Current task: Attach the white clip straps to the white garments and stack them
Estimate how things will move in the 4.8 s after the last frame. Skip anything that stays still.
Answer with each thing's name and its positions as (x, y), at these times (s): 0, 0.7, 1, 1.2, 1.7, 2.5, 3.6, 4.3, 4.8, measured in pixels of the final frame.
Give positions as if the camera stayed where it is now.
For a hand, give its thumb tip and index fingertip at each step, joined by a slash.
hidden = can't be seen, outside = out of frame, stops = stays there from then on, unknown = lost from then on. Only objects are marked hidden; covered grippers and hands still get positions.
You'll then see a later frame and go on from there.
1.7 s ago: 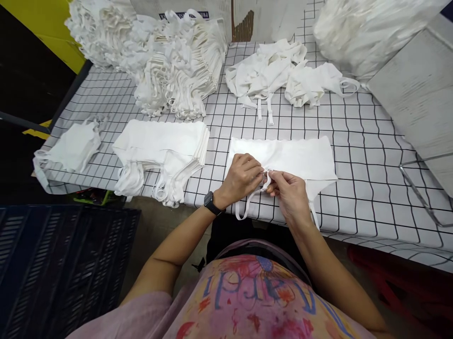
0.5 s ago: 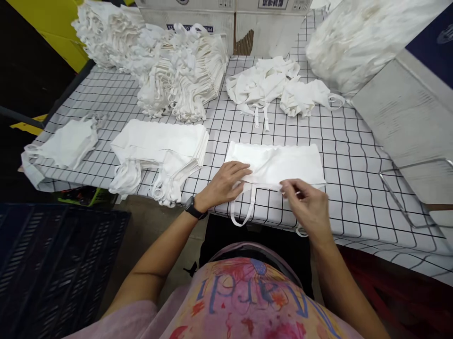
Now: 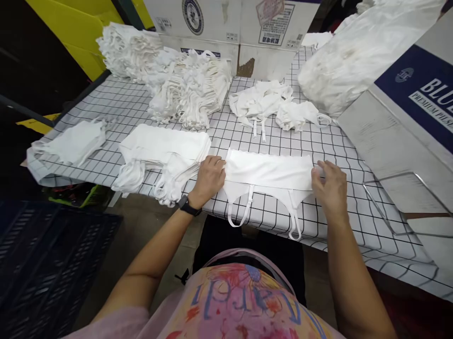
white camisole with straps: (268, 175) (266, 174) (266, 173) (269, 174) (274, 176) (283, 181) (289, 180) (251, 205) (122, 238)
left hand: (223, 169)/(227, 164) (227, 152)/(232, 150) (231, 152)/(231, 152) (229, 155)/(230, 155) (222, 152)/(224, 151) (240, 157)/(241, 155) (204, 126)/(208, 117) (135, 133)/(147, 126) (7, 181)/(14, 169)
right hand: (311, 169)/(313, 162) (304, 156)/(305, 161) unknown

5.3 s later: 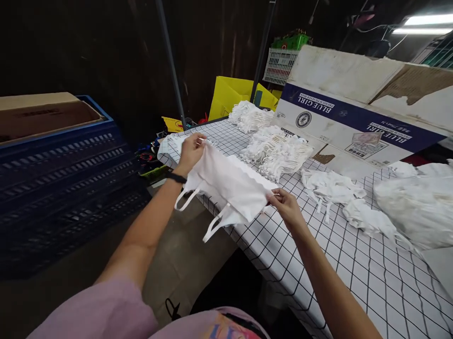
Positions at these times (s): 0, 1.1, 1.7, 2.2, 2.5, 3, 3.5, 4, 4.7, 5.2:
white camisole with straps: (228, 184) (249, 181) (252, 184) (245, 176) stops
white camisole with straps: (364, 218) (364, 218) (364, 218) (364, 218) (364, 218) (364, 218) (376, 216) (380, 224) (340, 262) (330, 265)
left hand: (204, 148)/(207, 142) (232, 156)/(235, 154) (240, 171)/(239, 166) (255, 202)/(258, 191) (254, 202)/(256, 191) (290, 213)/(293, 204) (335, 230)/(339, 228) (369, 222)/(373, 223) (346, 235)/(342, 235) (328, 243)/(326, 244)
right hand: (266, 194)/(269, 197) (274, 186)/(275, 191) (278, 192)/(278, 193) (297, 235)/(293, 235) (310, 244)/(303, 245) (332, 228)/(328, 230) (349, 208)/(346, 204) (400, 223)/(398, 226) (366, 246)/(358, 249) (349, 248)/(341, 249)

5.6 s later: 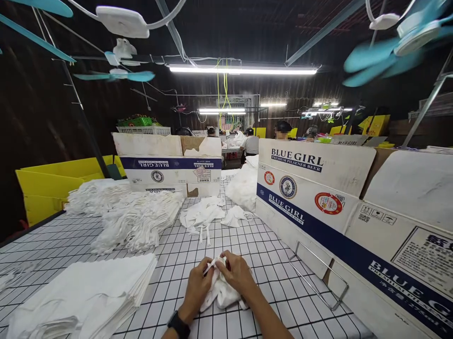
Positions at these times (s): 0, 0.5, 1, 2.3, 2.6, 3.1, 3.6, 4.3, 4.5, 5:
white camisole with straps: (222, 287) (221, 286) (221, 284) (222, 283) (228, 283) (229, 271) (222, 259) (217, 310) (217, 313) (220, 313)
left hand: (214, 264)/(215, 267) (213, 264)/(214, 265) (213, 265)/(215, 266) (213, 265)/(216, 265) (219, 271)/(221, 269) (193, 257)/(200, 247) (174, 253)/(182, 245) outside/(181, 326) outside/(190, 316) (203, 317)/(210, 312)
right hand: (217, 261)/(220, 260) (217, 270)/(220, 263) (222, 268)/(220, 265) (224, 263)/(223, 267) (228, 256)/(228, 259) (248, 244)/(250, 243) (256, 245)/(253, 242) (237, 281)/(235, 274) (226, 282)/(226, 276) (223, 319)/(220, 323)

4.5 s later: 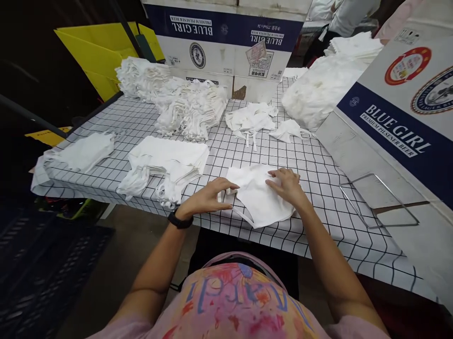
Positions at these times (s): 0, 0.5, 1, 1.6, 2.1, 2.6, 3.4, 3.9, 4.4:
white camisole with straps: (259, 195) (264, 197) (261, 202) (260, 173) (260, 156) (265, 163) (281, 177) (305, 166) (301, 152)
left hand: (235, 207)/(240, 190) (249, 194)/(254, 193) (248, 190)/(241, 188) (233, 134)/(227, 137) (217, 116)/(212, 119) (216, 117)/(212, 120) (280, 163)/(269, 156) (238, 157)/(224, 159) (225, 134)/(220, 135)
right hand: (268, 180)/(267, 176) (267, 201)/(262, 201) (283, 196)/(284, 199) (300, 180)/(305, 184) (314, 160)/(315, 172) (321, 160)/(323, 168) (291, 146)/(290, 152) (377, 127)/(374, 135) (396, 123)/(404, 131)

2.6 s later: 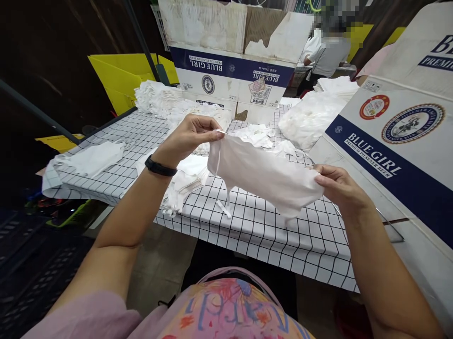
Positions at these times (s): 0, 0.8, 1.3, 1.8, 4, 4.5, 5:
white camisole with straps: (264, 175) (278, 187) (298, 179) (294, 168) hidden (265, 202) (257, 190)
left hand: (227, 136)/(222, 138) (277, 175)/(268, 170) (242, 169)/(229, 170) (232, 150)/(227, 150) unknown
right hand: (311, 175)/(314, 182) (285, 162)/(285, 168) (350, 151)/(350, 157) (365, 149)/(372, 155) unknown

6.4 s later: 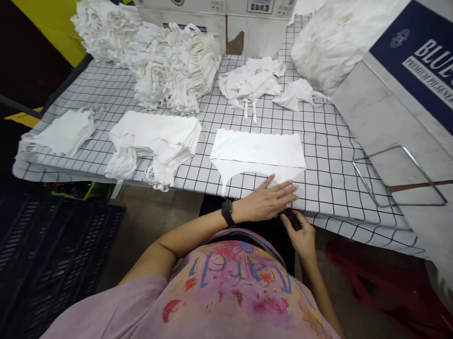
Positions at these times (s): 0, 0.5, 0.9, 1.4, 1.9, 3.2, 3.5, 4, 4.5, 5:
left hand: (283, 205)/(296, 198) (284, 215)/(302, 187) (283, 206)/(295, 174) (285, 205)/(294, 172) (288, 208)/(294, 174) (287, 207)/(295, 178) (287, 207)/(296, 177) (290, 211)/(301, 182) stops
right hand: (283, 215)/(284, 212) (290, 238)/(285, 238) (297, 253)/(289, 247) (304, 262)/(293, 273) (305, 254)/(293, 270) (294, 244)/(287, 241) (304, 268)/(296, 253) (308, 281)/(303, 259) (321, 283)/(310, 266) (322, 263)/(311, 260)

